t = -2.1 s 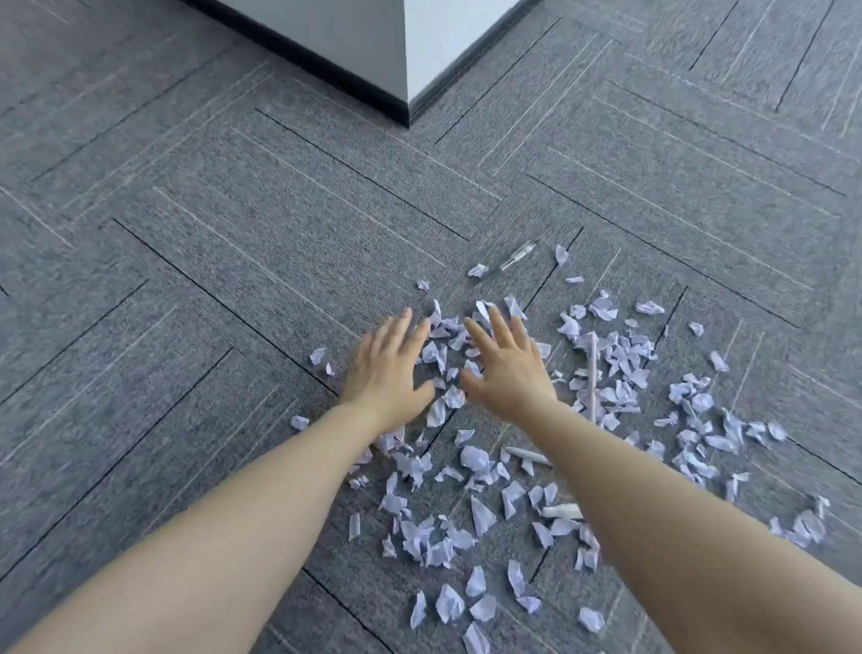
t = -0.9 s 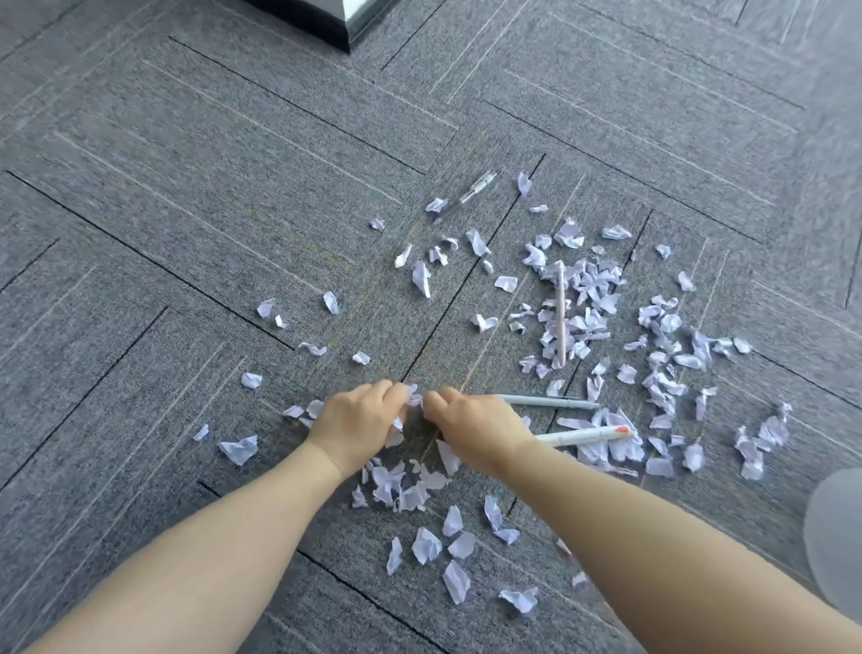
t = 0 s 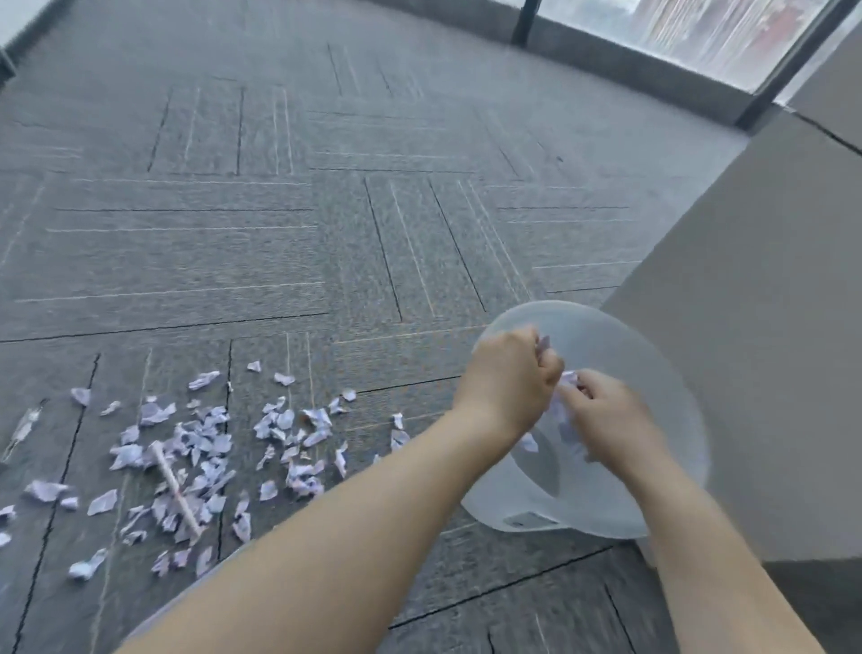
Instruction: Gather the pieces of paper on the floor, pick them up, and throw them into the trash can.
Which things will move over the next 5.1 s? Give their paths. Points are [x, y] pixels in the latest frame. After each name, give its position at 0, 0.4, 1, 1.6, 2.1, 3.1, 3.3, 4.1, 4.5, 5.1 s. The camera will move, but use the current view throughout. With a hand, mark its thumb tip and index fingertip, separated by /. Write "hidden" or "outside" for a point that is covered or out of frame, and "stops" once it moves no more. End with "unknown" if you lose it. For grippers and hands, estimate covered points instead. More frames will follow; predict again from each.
pale pink pen: [176, 490] [176, 490] [176, 490] [133, 528] [115, 528] stops
bunch of white paper scraps: [560, 391] hidden hidden hidden hidden [542, 465] stops
left hand: [543, 344]/[532, 364] [425, 336]/[442, 340] [224, 443]/[206, 414] [265, 501]/[249, 485] [224, 447]/[225, 475] [367, 379]/[389, 391] [323, 545]/[335, 536] [274, 551]/[254, 502] outside/[216, 609] outside/[162, 650]
right hand: [564, 384]/[564, 409] [480, 322]/[456, 328] [250, 449]/[238, 423] [268, 514]/[271, 478] [282, 452]/[290, 467] [432, 392]/[410, 393] [344, 467]/[331, 442] [308, 445]/[308, 411] [304, 578]/[294, 521] outside/[194, 629]

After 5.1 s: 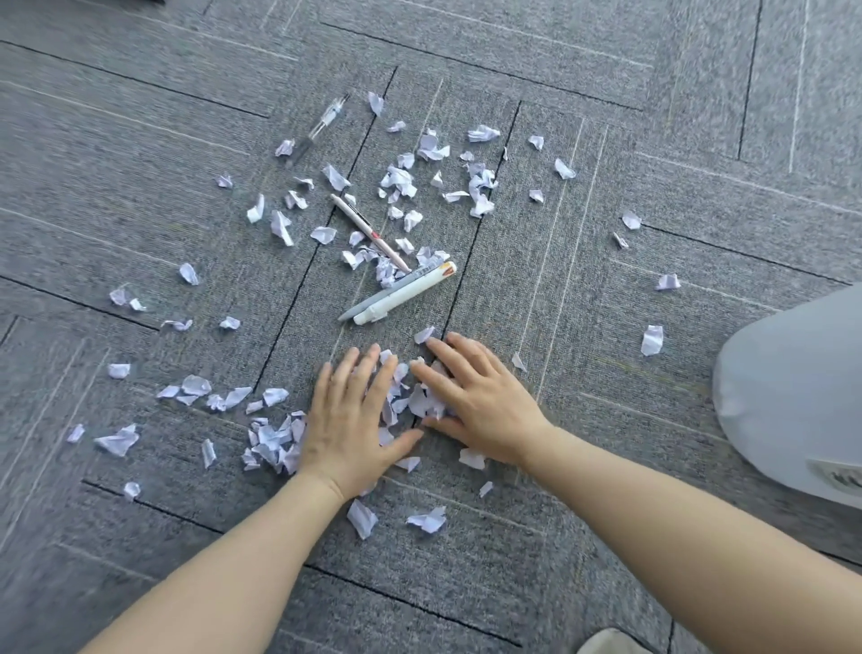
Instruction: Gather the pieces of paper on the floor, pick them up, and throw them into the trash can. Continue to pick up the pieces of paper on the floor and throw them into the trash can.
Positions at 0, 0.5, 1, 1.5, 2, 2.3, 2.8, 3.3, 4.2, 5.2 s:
left hand: [421, 428]/[389, 357] [416, 361]/[400, 381] outside outside [370, 299]/[385, 298] [204, 383]/[177, 357] [186, 443]/[182, 403] [342, 522]/[278, 450] [315, 382]/[314, 397] outside
right hand: [424, 419]/[417, 357] [468, 360]/[461, 356] outside outside [417, 335]/[398, 316] [296, 421]/[264, 376] [271, 408]/[237, 370] [360, 515]/[323, 429] [357, 366]/[365, 366] outside

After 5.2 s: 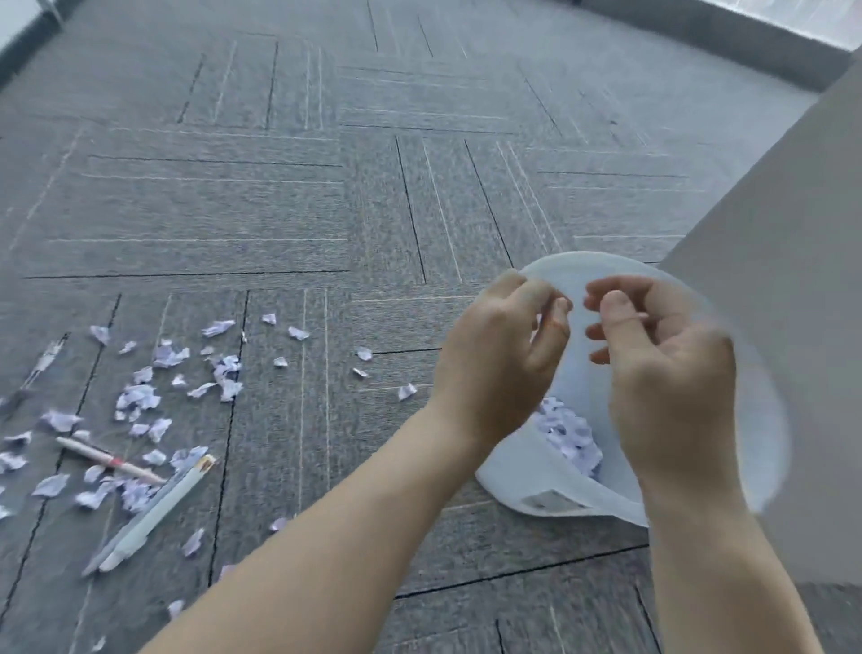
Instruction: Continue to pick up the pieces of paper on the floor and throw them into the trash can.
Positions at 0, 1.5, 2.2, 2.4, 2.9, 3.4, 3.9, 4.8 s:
left hand: [557, 299]/[557, 308] [81, 465]/[19, 433] [133, 488]/[96, 495] [125, 496]/[108, 506] [115, 389]/[122, 420] [589, 296]/[573, 314] [319, 342]/[345, 359] [41, 449]/[38, 416]
right hand: [616, 292]/[587, 287] [138, 471]/[109, 439] [126, 477]/[144, 457] [146, 470]/[169, 459] [189, 356]/[208, 371] [616, 320]/[590, 347] [344, 328]/[325, 330] [156, 403]/[158, 396]

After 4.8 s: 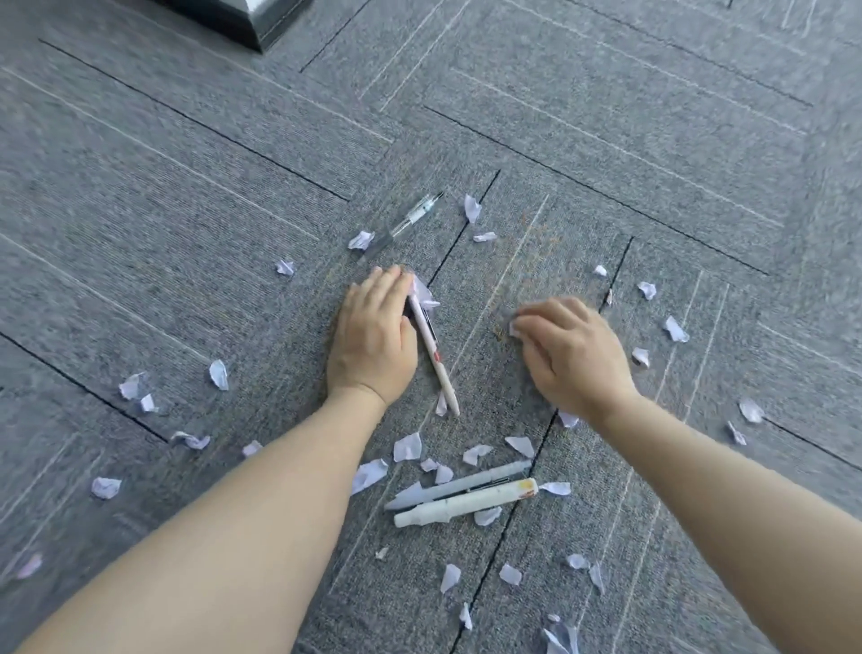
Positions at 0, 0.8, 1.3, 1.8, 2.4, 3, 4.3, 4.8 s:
left hand: [401, 312]/[404, 271] [397, 309]/[395, 273] [383, 322]/[390, 327] [396, 434]/[410, 409] [426, 521]/[446, 455] [399, 490]/[380, 486] unknown
right hand: [520, 333]/[512, 318] [428, 291]/[396, 253] [506, 387]/[488, 373] [546, 435]/[521, 391] [541, 505]/[522, 438] [564, 587]/[543, 548] unknown

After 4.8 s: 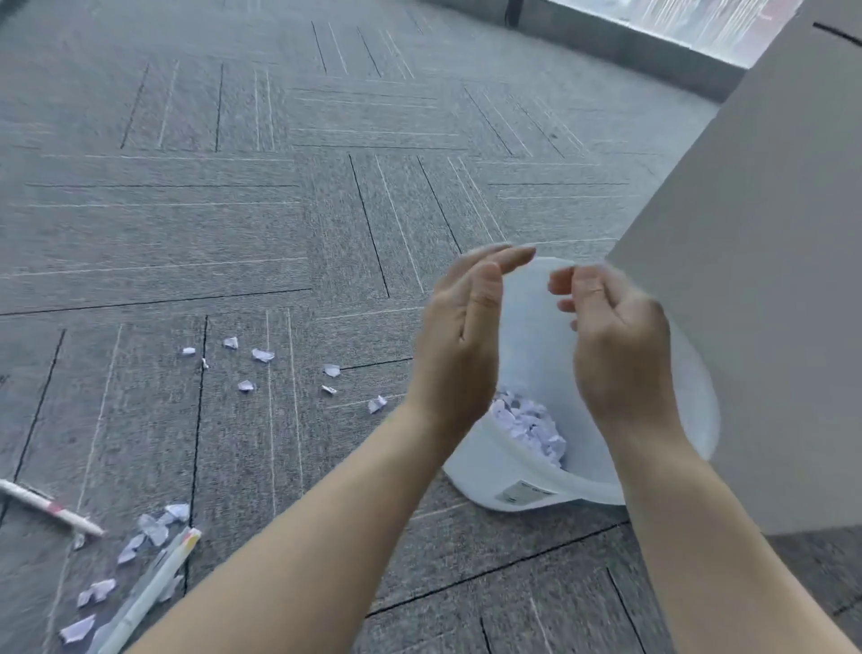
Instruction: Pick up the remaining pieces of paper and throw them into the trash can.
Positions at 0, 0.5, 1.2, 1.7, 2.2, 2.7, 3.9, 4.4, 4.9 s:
thick white pen with orange tip: [151, 593] [151, 593] [151, 593] [151, 593] [151, 593] [151, 593] [134, 571] outside outside
slim gray-blue pen: [137, 588] [137, 588] [137, 588] [137, 588] [137, 588] [137, 588] [130, 553] outside outside
left hand: [482, 266]/[524, 254] [242, 507]/[221, 467] [209, 526]/[200, 493] [206, 526]/[193, 496] [251, 415]/[243, 384] [280, 427]/[290, 397] [132, 585]/[114, 574] outside [50, 628]/[48, 579]
right hand: [591, 264]/[551, 274] [209, 403]/[185, 371] [213, 369]/[210, 343] [260, 388]/[266, 361] [310, 419]/[297, 399] [327, 476]/[310, 442] [231, 508]/[209, 495] [146, 565]/[102, 545] [115, 518]/[75, 500]

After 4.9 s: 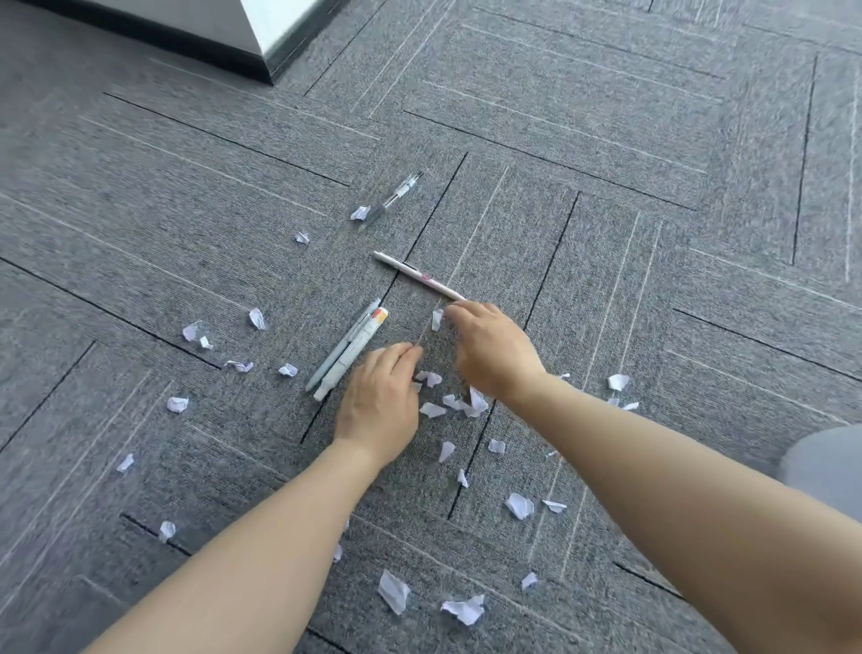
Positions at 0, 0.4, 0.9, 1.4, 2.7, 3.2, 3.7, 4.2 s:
left hand: [408, 380]/[415, 345] [389, 386]/[406, 353] [428, 415]/[443, 375] [457, 402]/[471, 367] [355, 503]/[332, 459] [418, 580]/[383, 493] [429, 536]/[403, 463] [431, 435]/[421, 459]
right hand: [472, 331]/[449, 298] [461, 362]/[439, 342] [564, 395]/[574, 352] [513, 402]/[510, 349] [480, 522]/[472, 451] [438, 592]/[413, 500] [430, 517]/[425, 473] [490, 436]/[501, 447]

